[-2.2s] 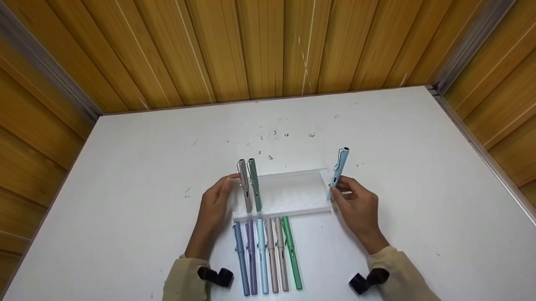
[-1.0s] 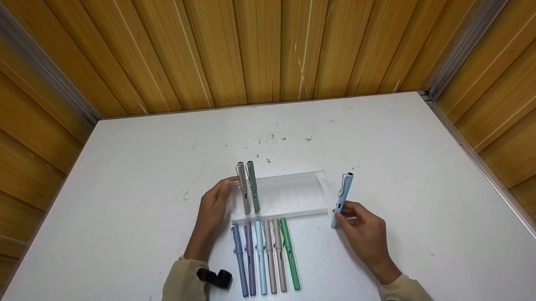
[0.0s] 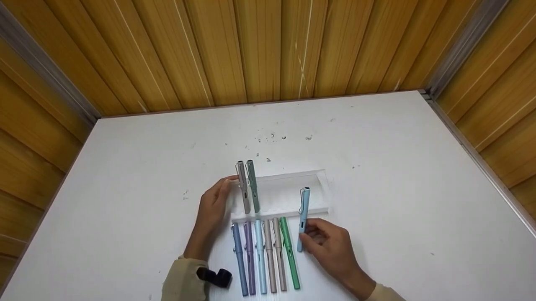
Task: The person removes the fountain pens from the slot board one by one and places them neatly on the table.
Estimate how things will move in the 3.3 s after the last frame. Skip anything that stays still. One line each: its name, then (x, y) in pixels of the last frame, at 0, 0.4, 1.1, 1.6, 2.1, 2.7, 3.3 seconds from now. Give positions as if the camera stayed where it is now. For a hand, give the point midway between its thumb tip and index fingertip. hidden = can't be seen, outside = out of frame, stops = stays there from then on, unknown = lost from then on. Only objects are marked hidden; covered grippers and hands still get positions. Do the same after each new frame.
light blue fountain pen: (303, 219) (304, 230) (300, 252) stops
right hand: (304, 233) (305, 243) (305, 264) (303, 265) (304, 265) (305, 258) (304, 256)

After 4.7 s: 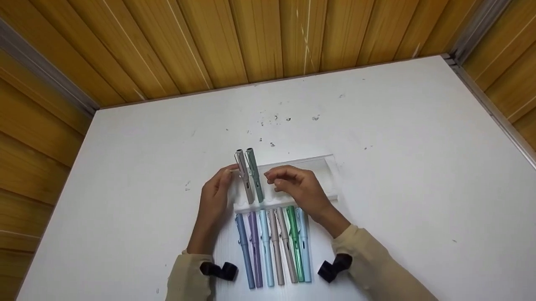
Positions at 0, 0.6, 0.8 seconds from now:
right hand: (275, 183) (263, 196) (264, 195)

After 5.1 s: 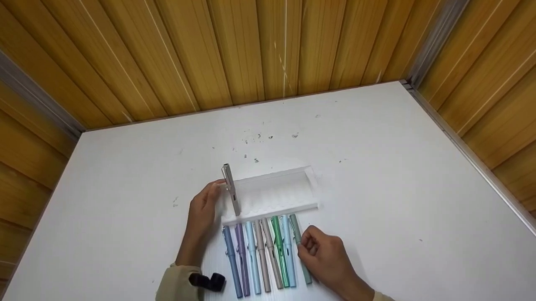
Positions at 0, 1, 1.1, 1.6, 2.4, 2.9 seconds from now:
right hand: (307, 250) (304, 249) (304, 248) (301, 226) (245, 197) (238, 202)

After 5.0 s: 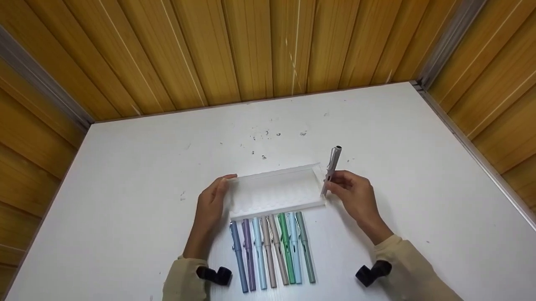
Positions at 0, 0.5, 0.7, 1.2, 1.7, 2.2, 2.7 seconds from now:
silver-taupe fountain pen: (331, 171) (340, 180) (338, 186) (333, 201) (328, 221) (324, 239) (321, 244)
right hand: (331, 184) (339, 191) (338, 197) (333, 212) (330, 230) (327, 247) (327, 256)

